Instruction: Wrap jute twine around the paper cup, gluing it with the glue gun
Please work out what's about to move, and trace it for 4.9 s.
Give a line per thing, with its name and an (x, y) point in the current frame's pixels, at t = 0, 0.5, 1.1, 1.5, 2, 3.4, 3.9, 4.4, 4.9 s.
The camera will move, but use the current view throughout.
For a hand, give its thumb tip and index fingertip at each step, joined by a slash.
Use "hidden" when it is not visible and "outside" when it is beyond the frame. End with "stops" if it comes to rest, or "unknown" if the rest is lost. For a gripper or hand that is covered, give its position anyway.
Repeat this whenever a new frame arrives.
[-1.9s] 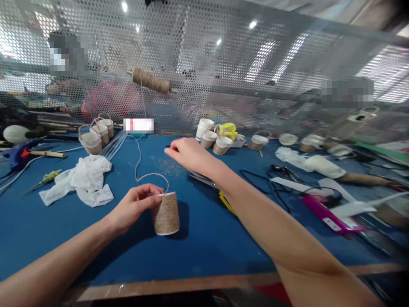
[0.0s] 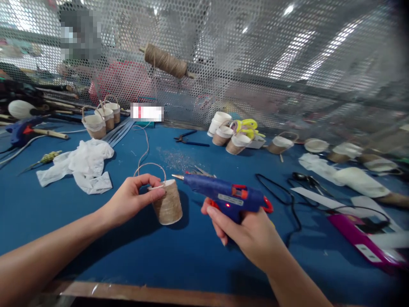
blue hot glue gun: (227, 195) (218, 207) (220, 208) (219, 208) (220, 210) (224, 204) (225, 210) (225, 210) (226, 201)
right hand: (207, 206)/(204, 212) (204, 219)/(210, 231) (205, 215)/(203, 227) (206, 216)/(204, 228) (204, 219)/(211, 243) (210, 216)/(226, 242) (209, 221)/(206, 229) (209, 221)/(208, 232) (213, 215)/(218, 228)

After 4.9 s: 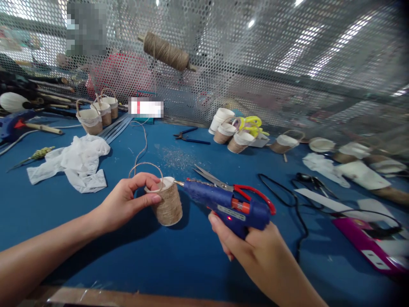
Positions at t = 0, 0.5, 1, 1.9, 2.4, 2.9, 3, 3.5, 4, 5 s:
twine-wrapped paper cup: (168, 203) (167, 202) (168, 203) (168, 202) (168, 203) (167, 203) (167, 203) (167, 204) (168, 215) (168, 232)
blue hot glue gun: (227, 204) (226, 209) (218, 217) (226, 205) (231, 191) (218, 152) (215, 152) (211, 163) stops
strand of jute twine: (138, 165) (138, 164) (138, 165) (138, 164) (139, 164) (137, 165) (135, 166) (137, 166) (172, 156) (176, 165)
left hand: (160, 196)/(154, 197) (160, 194)/(154, 195) (160, 194)/(154, 196) (159, 196)/(152, 197) (159, 194)/(154, 196) (160, 196)/(154, 198) (160, 196)/(154, 198) (161, 198)/(155, 200) (163, 201)/(156, 206) (165, 209)/(158, 215)
right hand: (212, 218)/(216, 232) (208, 222)/(214, 242) (204, 227)/(207, 241) (211, 218)/(217, 237) (212, 202)/(212, 211) (210, 158)/(209, 160) (207, 156)/(207, 155) (159, 168)/(165, 178) (183, 180)/(190, 189) (187, 193)/(201, 206)

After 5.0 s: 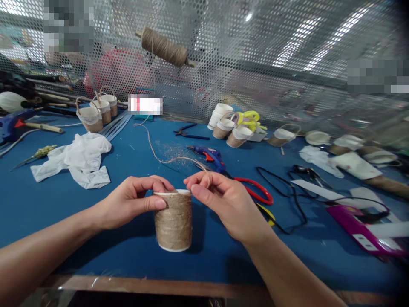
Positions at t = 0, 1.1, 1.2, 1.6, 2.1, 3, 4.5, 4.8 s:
twine-wrapped paper cup: (174, 221) (177, 218) (176, 219) (174, 219) (173, 218) (176, 218) (181, 222) (179, 213)
strand of jute twine: (179, 159) (179, 163) (179, 161) (178, 163) (178, 163) (180, 162) (151, 163) (151, 172)
left hand: (170, 200)/(163, 206) (174, 207)/(172, 200) (177, 207)/(172, 204) (173, 203)/(166, 204) (172, 203)/(165, 204) (175, 198)/(171, 202) (176, 206)/(172, 207) (169, 199)/(165, 201)
right hand: (190, 185)/(204, 197) (181, 188)/(194, 194) (179, 189)/(191, 196) (183, 185)/(189, 195) (180, 186)/(188, 195) (186, 182)/(182, 187) (157, 177)/(154, 178) (190, 147)/(189, 144)

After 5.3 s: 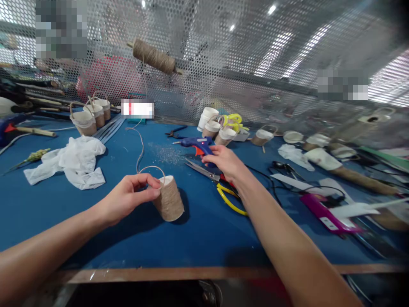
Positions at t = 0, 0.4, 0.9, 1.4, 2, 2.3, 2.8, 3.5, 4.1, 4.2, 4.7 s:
twine-wrapped paper cup: (169, 200) (169, 198) (169, 189) stops
blue hot glue gun: (199, 145) (228, 175) (218, 196) (218, 195) (218, 197) (216, 200) (220, 191) (220, 189) (218, 184) (217, 184) (219, 188)
right hand: (201, 156)/(201, 152) (209, 189)/(207, 193) (202, 207)/(208, 216) (201, 205)/(206, 214) (202, 208)/(211, 222) (200, 211)/(201, 214) (205, 201)/(200, 201) (206, 199)/(217, 219) (205, 195)/(223, 215) (204, 194)/(222, 213) (206, 196)/(217, 213)

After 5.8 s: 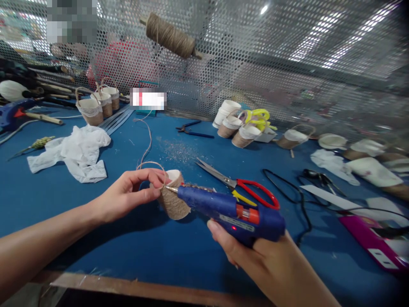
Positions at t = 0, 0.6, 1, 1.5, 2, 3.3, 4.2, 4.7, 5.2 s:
twine-wrapped paper cup: (175, 196) (176, 196) (175, 195) (175, 196) (169, 202) (163, 217) (165, 228) (165, 236) (165, 245)
blue hot glue gun: (230, 213) (239, 199) (235, 194) (232, 188) (228, 148) (220, 158) stops
strand of jute twine: (142, 163) (143, 162) (144, 162) (144, 162) (142, 163) (165, 172) (169, 178) stops
left hand: (163, 190)/(160, 192) (162, 190)/(161, 193) (162, 190)/(160, 192) (161, 190)/(159, 193) (161, 190)/(158, 192) (161, 195)/(158, 202) (160, 199)/(161, 205) (158, 203)/(159, 208) (156, 205)/(156, 209)
right hand: (213, 226)/(224, 253) (220, 210)/(237, 238) (218, 204)/(227, 220) (213, 198)/(220, 213) (222, 153)/(220, 159) (181, 179)/(193, 194) (194, 202)/(197, 207) (192, 203)/(186, 201) (189, 208)/(179, 205)

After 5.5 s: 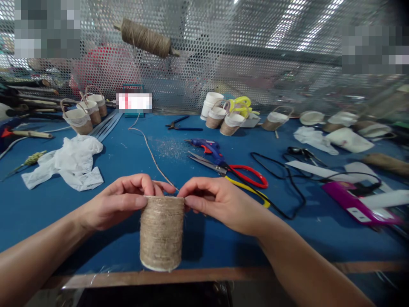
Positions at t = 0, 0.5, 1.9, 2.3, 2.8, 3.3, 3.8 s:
twine-wrapped paper cup: (162, 233) (166, 208) (160, 210) (157, 214) (156, 213) (153, 214) (153, 216)
strand of jute twine: (160, 172) (155, 167) (148, 157) (145, 160) stops
left hand: (148, 199)/(150, 202) (160, 203)/(166, 188) (164, 193)/(164, 179) (170, 199)/(161, 202) (167, 200)/(159, 200) (164, 199)/(161, 197) (161, 204)/(158, 204)
right hand: (182, 199)/(178, 201) (185, 194)/(182, 198) (180, 192)/(177, 197) (175, 192)/(170, 192) (172, 192)/(168, 193) (169, 197)/(167, 202) (170, 200)/(168, 204)

